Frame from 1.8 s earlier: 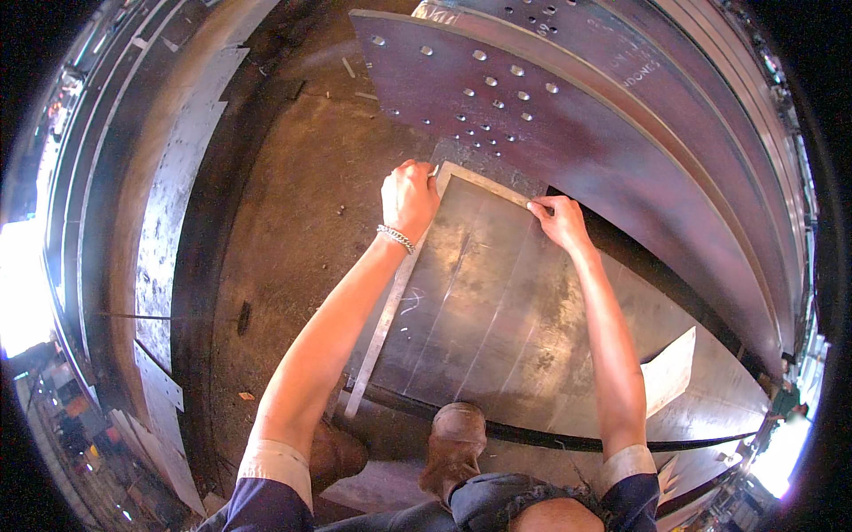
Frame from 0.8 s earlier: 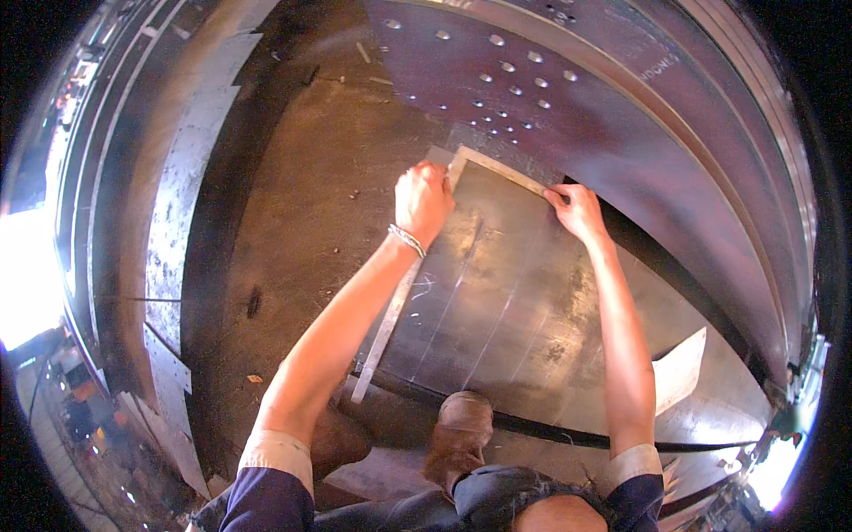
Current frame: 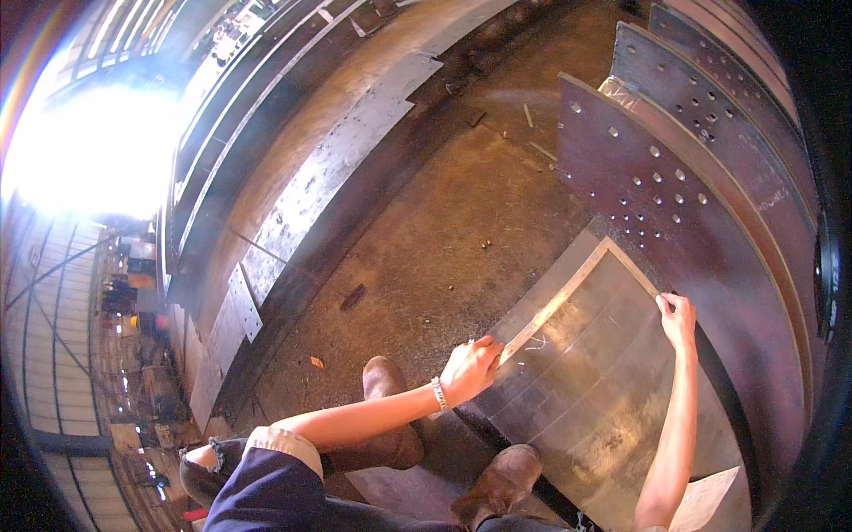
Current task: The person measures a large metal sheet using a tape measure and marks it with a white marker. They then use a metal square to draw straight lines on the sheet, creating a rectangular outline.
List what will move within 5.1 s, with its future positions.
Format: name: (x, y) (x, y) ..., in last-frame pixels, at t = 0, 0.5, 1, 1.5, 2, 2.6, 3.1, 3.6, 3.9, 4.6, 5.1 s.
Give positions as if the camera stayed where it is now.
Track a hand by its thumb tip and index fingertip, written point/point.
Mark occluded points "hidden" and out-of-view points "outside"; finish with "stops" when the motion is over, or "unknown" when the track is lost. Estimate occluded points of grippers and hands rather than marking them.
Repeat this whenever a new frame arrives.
L-shaped metal square: (566, 290) (559, 294) (564, 299) (691, 332) (647, 511) (564, 530) (568, 513) (568, 513) (573, 510) outside outside
white chalk marker: hidden hidden (369, 347) (398, 318) (429, 288) (478, 304) (467, 302) (464, 298) (460, 301) stops
left hand: (496, 358)/(502, 350) (437, 407)/(437, 399) (359, 351)/(357, 342) (276, 312)/(278, 301) (428, 300)/(434, 300) (470, 309)/(474, 311) (460, 306)/(464, 307) (455, 302)/(457, 304) stops
right hand: (661, 297)/(665, 295) (659, 296)/(662, 296) (675, 295)/(677, 300) (754, 431)/(739, 446) outside outside outside outside (547, 517)/(565, 518) outside outside

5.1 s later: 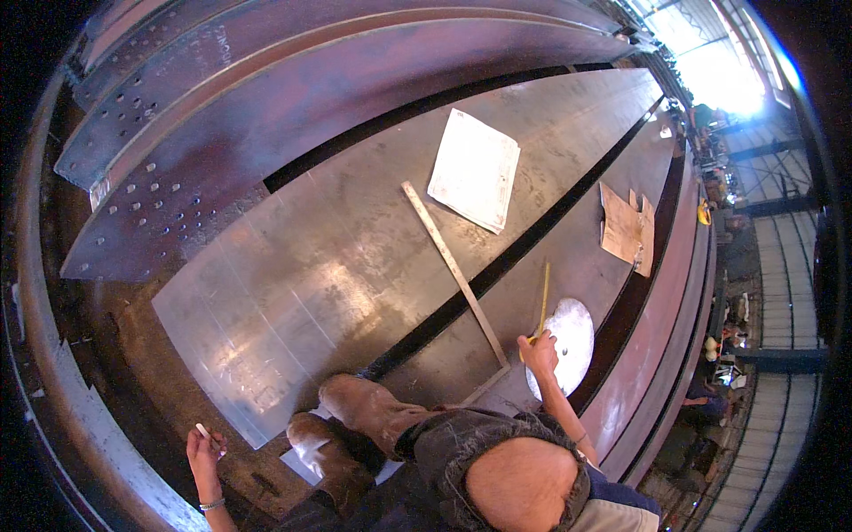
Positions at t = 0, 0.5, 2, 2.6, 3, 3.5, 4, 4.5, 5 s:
white chalk marker: (202, 431) (207, 406) hidden hidden hidden hidden hidden hidden hidden
yellow tape measure: (531, 346) (438, 333) (284, 393) (326, 347) (328, 353) (296, 357) stops
left hand: (207, 433)/(208, 431) (208, 412)/(211, 405) (300, 397)/(287, 367) (332, 352)/(329, 330) (339, 353)/(333, 337) (303, 358)/(299, 348) stops
right hand: (519, 340)/(546, 334) (425, 317)/(426, 298) (308, 346)/(307, 336) (402, 302)/(386, 289) (408, 293)/(387, 290) (408, 282)/(398, 275) stops

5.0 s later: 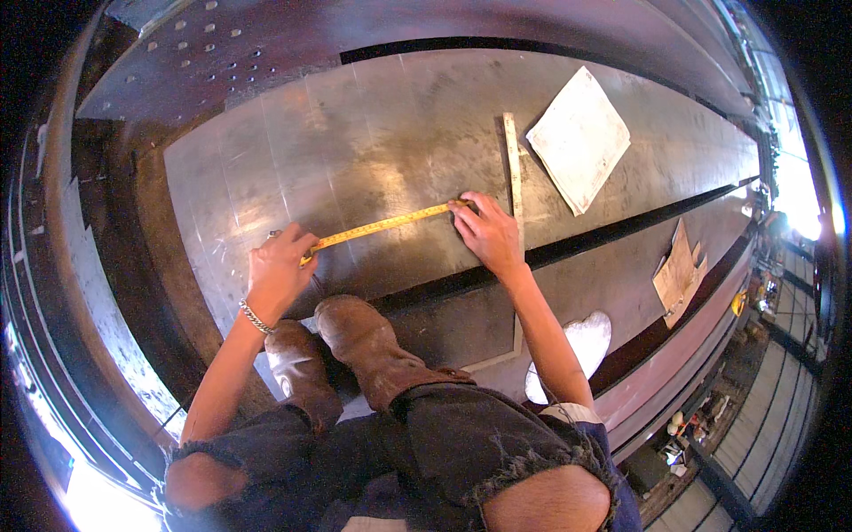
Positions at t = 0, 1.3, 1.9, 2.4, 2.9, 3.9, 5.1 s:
yellow tape measure: (305, 255) (305, 255) (304, 256) (296, 260) (263, 272) stops
left hand: (313, 259)/(313, 245) (313, 258)/(312, 245) (313, 258)/(311, 245) (304, 263)/(302, 250) (272, 274)/(271, 263) stops
right hand: (458, 218)/(455, 207) (460, 216)/(454, 205) (458, 218)/(454, 207) (452, 219)/(449, 208) (416, 226)/(411, 215) stops

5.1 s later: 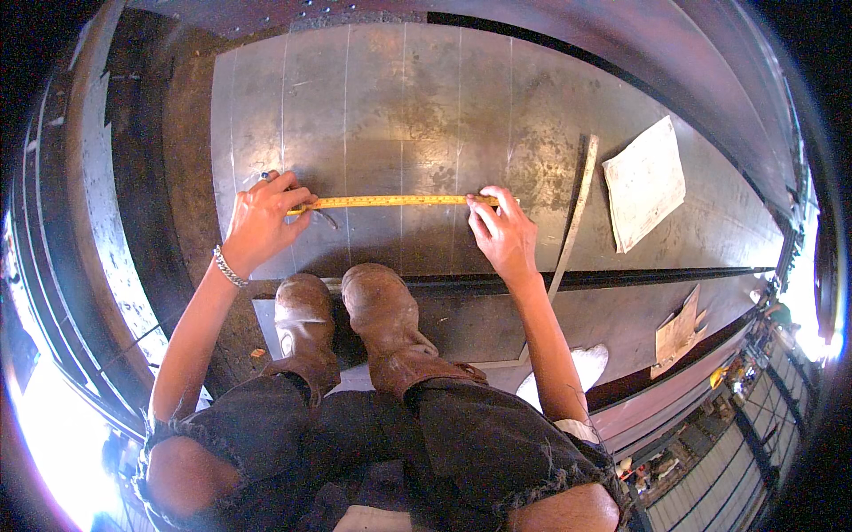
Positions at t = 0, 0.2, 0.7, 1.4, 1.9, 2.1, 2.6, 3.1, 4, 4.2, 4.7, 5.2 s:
yellow tape measure: (296, 210) (296, 213) (296, 210) (251, 218) (250, 217) (249, 216) (249, 216) (252, 216) (237, 221) (214, 228) stops
left hand: (305, 213)/(307, 203) (304, 216)/(307, 205) (306, 214)/(307, 202) (261, 219)/(264, 208) (261, 221)/(262, 210) (261, 220)/(261, 209) (261, 221)/(260, 209) (261, 219)/(261, 211) (251, 223)/(251, 214) (228, 228)/(227, 220) stops
right hand: (475, 212)/(473, 202) (475, 215)/(473, 204) (475, 212)/(473, 201) (427, 218)/(426, 206) (430, 216)/(424, 204) (430, 217)/(424, 205) (430, 217)/(423, 204) (431, 217)/(426, 205) (423, 219)/(417, 208) (390, 221)/(384, 208) (378, 222)/(373, 210) (379, 222)/(374, 209)

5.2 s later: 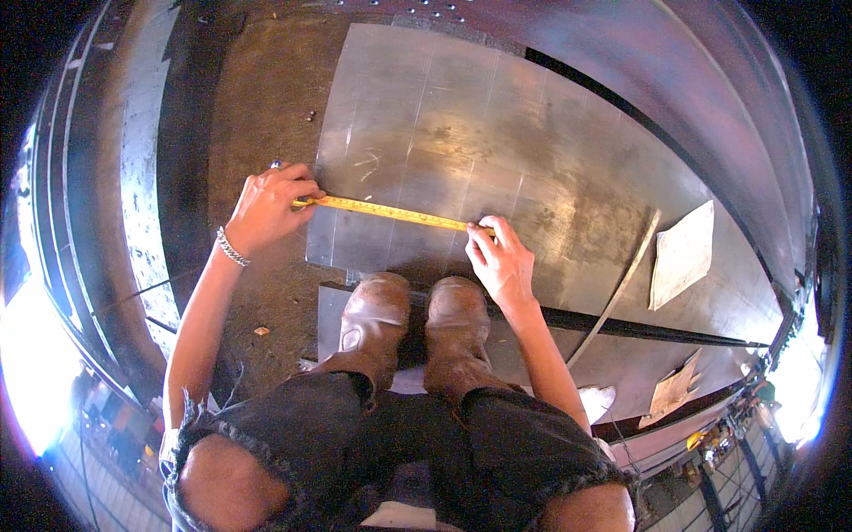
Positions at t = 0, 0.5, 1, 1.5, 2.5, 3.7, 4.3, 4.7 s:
yellow tape measure: (301, 202) (307, 201) (290, 200) (290, 189) (295, 188) (260, 188) (247, 186) (244, 186)
left hand: (308, 206)/(311, 197) (312, 205)/(317, 197) (295, 209)/(307, 183) (306, 199)/(297, 192) (306, 193)/(301, 186) (280, 199)/(271, 191) (266, 198)/(256, 189) (263, 198)/(254, 190)
right hand: (472, 241)/(472, 229) (477, 239)/(475, 229) (477, 239)/(477, 231) (475, 240)/(475, 230) (479, 238)/(478, 229) (449, 239)/(450, 232) (421, 233)/(421, 221) (418, 233)/(419, 221)

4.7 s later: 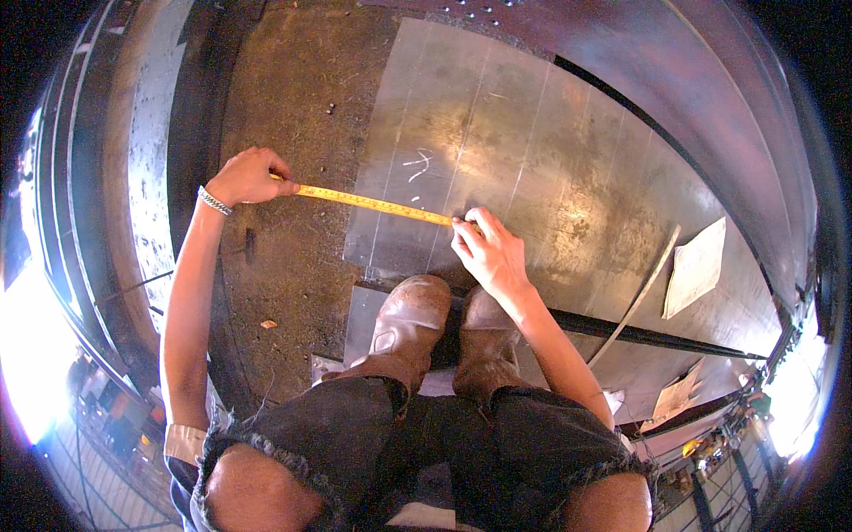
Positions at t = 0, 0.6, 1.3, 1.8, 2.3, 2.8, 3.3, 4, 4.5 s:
yellow tape measure: (276, 178) (277, 179) (276, 178) (276, 178) (277, 177) (301, 181) (346, 191) stops
left hand: (293, 192)/(282, 183) (296, 190)/(283, 182) (297, 190)/(281, 182) (295, 191)/(284, 183) (297, 190)/(281, 181) (324, 195)/(303, 183) (363, 200)/(340, 192) stops

